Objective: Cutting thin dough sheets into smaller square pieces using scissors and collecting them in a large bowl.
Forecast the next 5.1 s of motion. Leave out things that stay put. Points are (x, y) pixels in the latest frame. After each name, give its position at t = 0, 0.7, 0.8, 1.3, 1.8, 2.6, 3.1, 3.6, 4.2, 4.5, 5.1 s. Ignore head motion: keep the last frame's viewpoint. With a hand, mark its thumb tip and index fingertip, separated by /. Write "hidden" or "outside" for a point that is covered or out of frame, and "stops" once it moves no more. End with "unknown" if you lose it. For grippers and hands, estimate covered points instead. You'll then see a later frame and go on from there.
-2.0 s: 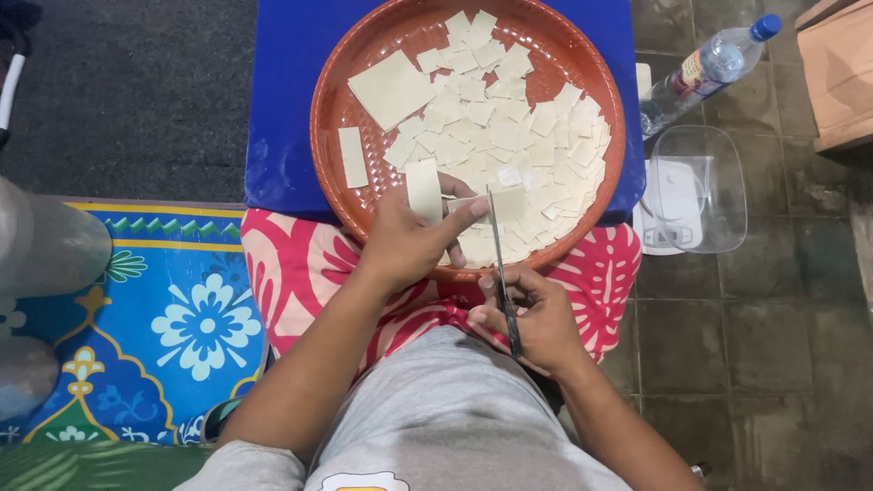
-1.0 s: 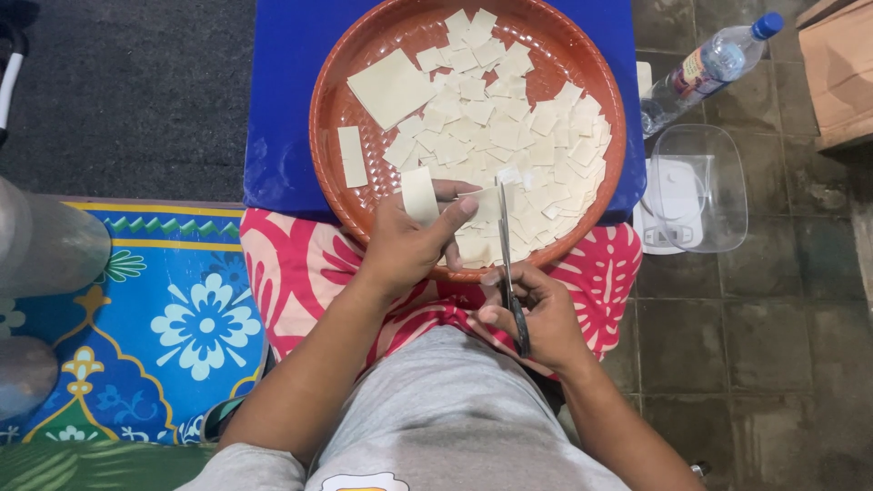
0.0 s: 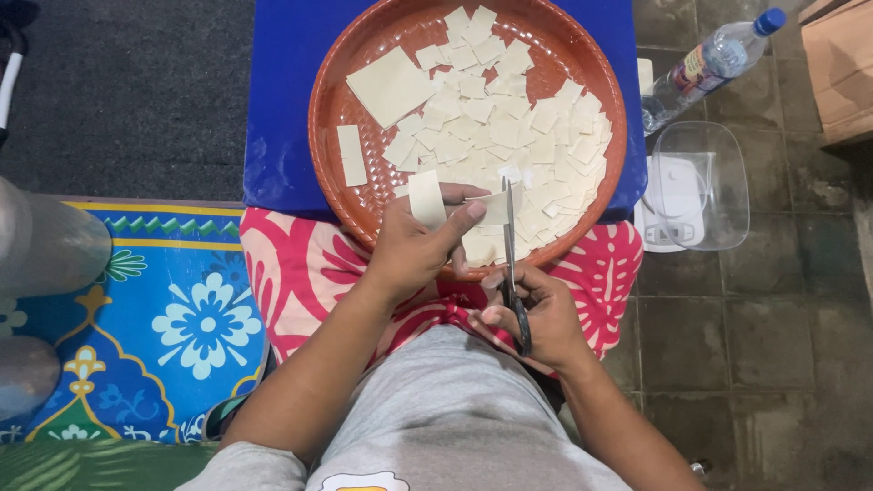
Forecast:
black-handled scissors: (511, 266) (517, 258) (516, 258) (568, 262) (651, 260) (601, 199) (573, 208) (590, 207) (542, 245) (509, 278) (510, 269)
long dough strip: (426, 198) (430, 186) (436, 192) (501, 299) (517, 264) (464, 210) (458, 189) (489, 219) (463, 181) (459, 181) (473, 199)
left hand: (480, 208)/(482, 193) (451, 195)/(466, 185) (462, 208)/(471, 193) (506, 329)/(480, 328) (499, 274)/(504, 292) (471, 206)/(469, 207) (468, 202)/(458, 181) (490, 230)/(487, 221) (463, 187)/(453, 177) (456, 188)/(447, 180) (471, 201)/(461, 193)
right hand: (479, 318)/(487, 282) (492, 294)/(498, 278) (492, 296)/(499, 277) (517, 304)/(532, 265) (559, 268)/(600, 246) (535, 230)/(561, 207) (510, 246)/(535, 221) (525, 248)/(553, 220) (500, 288)/(516, 252) (477, 331)/(486, 290) (477, 319)/(488, 285)

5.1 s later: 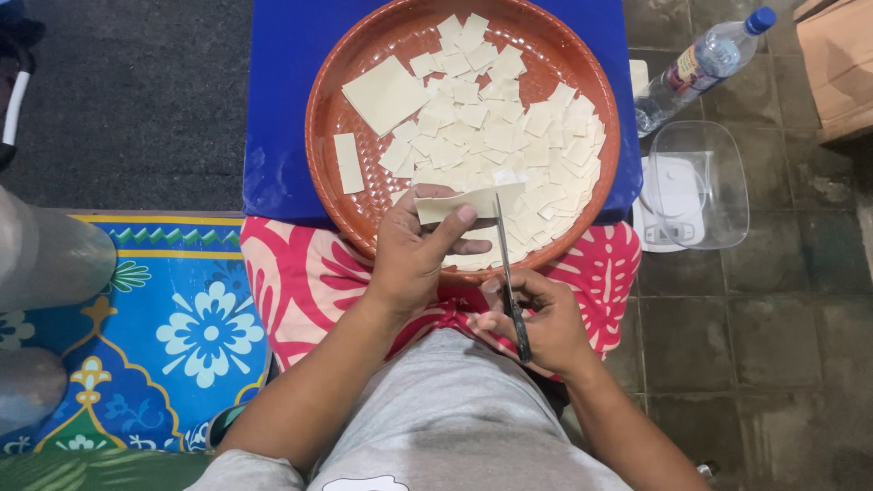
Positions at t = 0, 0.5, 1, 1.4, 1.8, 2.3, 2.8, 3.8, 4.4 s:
black-handled scissors: (506, 273) (505, 275) (504, 276) (505, 274) (504, 271) (500, 278) (492, 281) (490, 274) (532, 278)
long dough strip: (468, 205) (469, 207) (467, 207) (468, 209) (456, 212) (448, 188) (467, 202) (474, 206) hidden
left hand: (466, 207)/(456, 199) (470, 214)/(458, 198) (474, 214)/(462, 187) (475, 215)/(464, 184) (474, 214)/(462, 186) (432, 190)/(454, 172) (445, 203)/(470, 185) (460, 206)/(482, 186) (446, 180)/(411, 137)
right hand: (474, 324)/(485, 290) (472, 325)/(483, 292) (471, 325)/(484, 295) (472, 322)/(485, 293) (472, 320)/(485, 293) (470, 324)/(480, 292) (466, 331)/(475, 296) (461, 316)/(471, 292) (492, 286)/(509, 272)

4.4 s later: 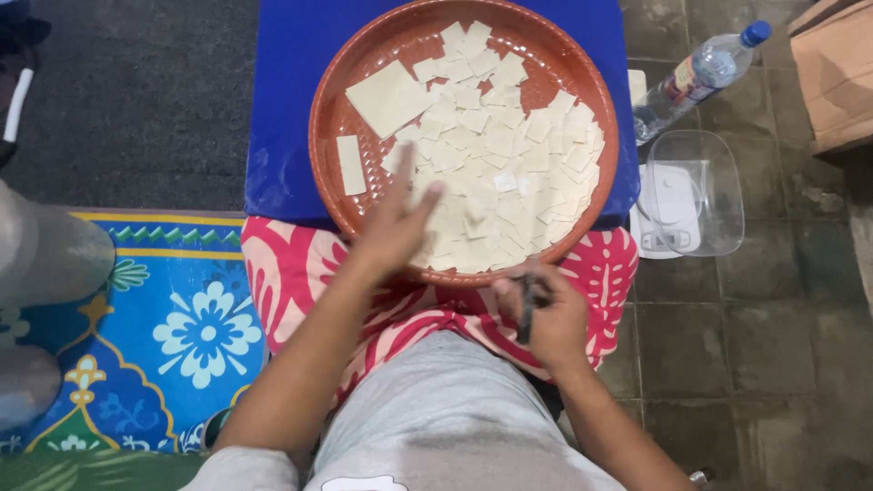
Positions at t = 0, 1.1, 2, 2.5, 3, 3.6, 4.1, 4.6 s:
black-handled scissors: (528, 280) (605, 278) (595, 280) (597, 275) (597, 277) (598, 284) (594, 285) (591, 280)
left hand: (443, 182)/(410, 140) (312, 245)/(303, 225) (324, 250)/(310, 230) (317, 256)/(312, 239) outside (535, 305)/(563, 288) (411, 138)/(411, 114) (402, 133)/(389, 128)
right hand: (488, 288)/(505, 274) (576, 279)/(586, 279) (574, 276)/(585, 273) (573, 277)/(586, 274) (569, 284)/(585, 280) (573, 282)/(587, 280) (570, 285)/(584, 281) (568, 280)/(580, 277)

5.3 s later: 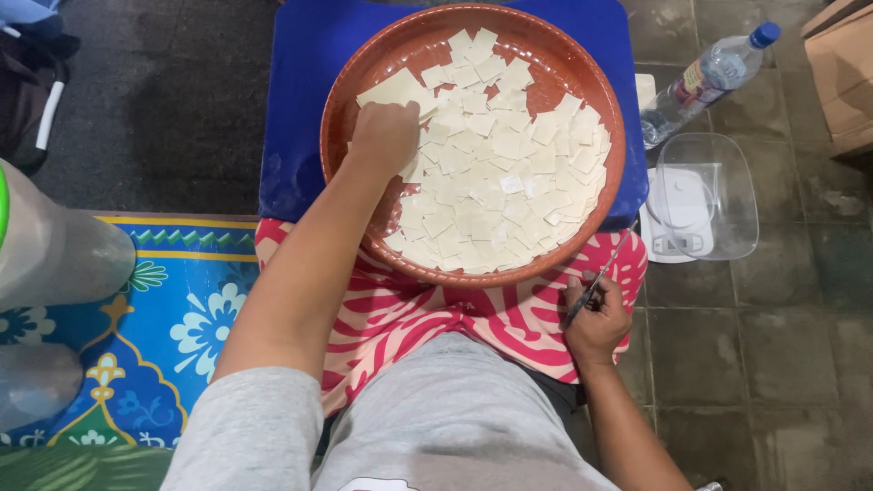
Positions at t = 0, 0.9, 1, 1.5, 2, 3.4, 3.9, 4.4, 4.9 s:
square dough sheet: (397, 93) (395, 91) (394, 90) (398, 73) (437, 153) (448, 211) (464, 212) (478, 218) (462, 226)
left hand: (413, 130)/(404, 120) (418, 122)/(406, 118) (417, 121)/(407, 117) (375, 69)/(384, 76) (413, 149)/(416, 126) (437, 212)/(443, 189) (413, 194)/(451, 160) (451, 222)/(462, 168) (421, 205)/(457, 169)
right hand: (574, 277)/(586, 274) (572, 286)/(585, 280) (570, 287)/(586, 281) (572, 289)/(588, 284) (572, 282)/(583, 279) (569, 280)/(581, 276) (569, 280)/(580, 277) (569, 279)/(579, 275) (547, 303)/(559, 297)

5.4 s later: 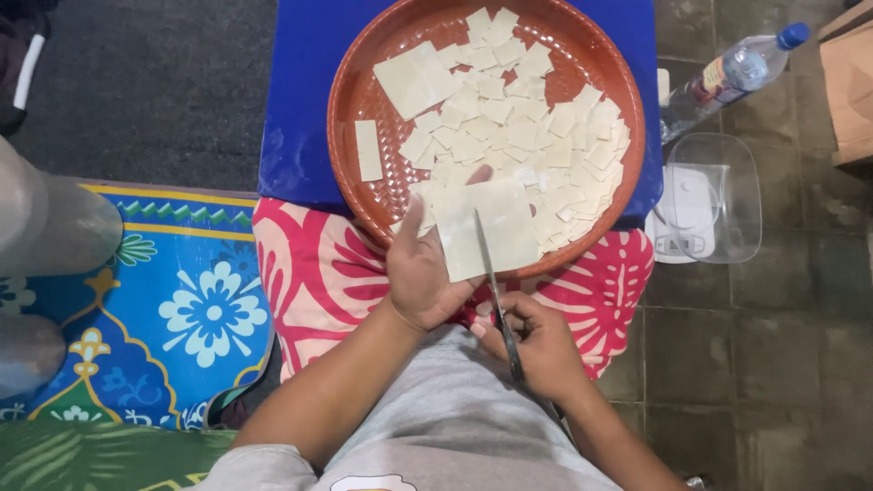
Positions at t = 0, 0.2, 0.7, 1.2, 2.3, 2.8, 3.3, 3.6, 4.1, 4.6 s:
black-handled scissors: (495, 296) (486, 297) (478, 294) (515, 280) (528, 172) stops
square dough sheet: (486, 228) (482, 232) (478, 230) (469, 226) (456, 211) (460, 198) (468, 207) (463, 200) (465, 204) (462, 207)
left hand: (419, 198)/(490, 172) (459, 213)/(493, 179) (447, 207)/(477, 170) (400, 193)/(471, 163) (409, 186)/(446, 156) (414, 171)/(453, 142) (441, 185)/(489, 163) (426, 178)/(456, 138) (429, 185)/(459, 146) (414, 183)/(464, 153)
right hand: (479, 331)/(484, 320) (473, 338)/(476, 327) (466, 336)/(471, 321) (492, 322)/(493, 306) (544, 204)/(556, 164) (466, 240)/(476, 170) (464, 266)/(474, 184) (465, 289)/(467, 214) (462, 293)/(465, 211) (454, 321)/(444, 234)

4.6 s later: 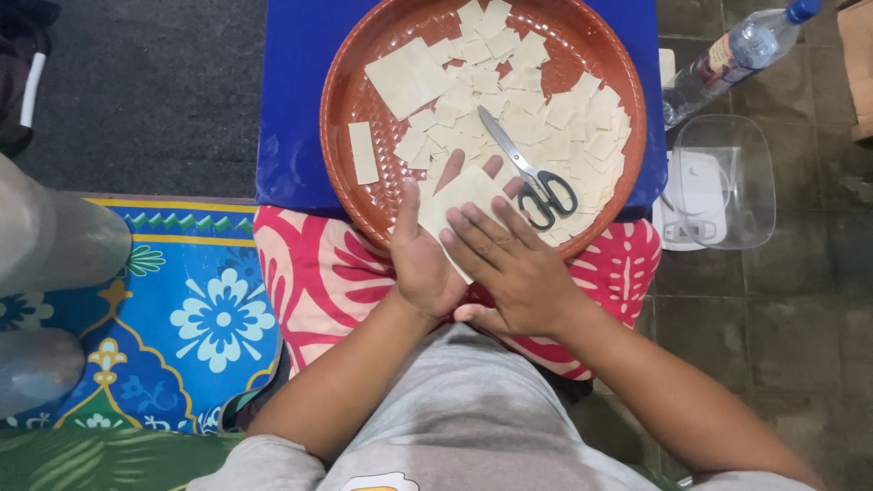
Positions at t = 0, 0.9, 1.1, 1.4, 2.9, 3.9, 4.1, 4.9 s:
square dough sheet: (457, 205) (473, 202) (474, 207) (469, 230) (484, 218) (471, 236) (473, 209) (462, 225)
left hand: (407, 182)/(457, 150) (421, 196)/(474, 181) (447, 204)/(479, 180) (432, 197)/(482, 171) (443, 210)/(494, 196) (444, 205)/(487, 189) (420, 192)/(464, 178) (429, 204)/(470, 191)
right hand: (453, 319)/(439, 232) (464, 322)/(446, 231) (477, 294)/(461, 205) (485, 272)/(480, 200) (443, 309)/(450, 232) (465, 274)/(483, 196) (430, 302)/(452, 219) (444, 244)/(482, 175)

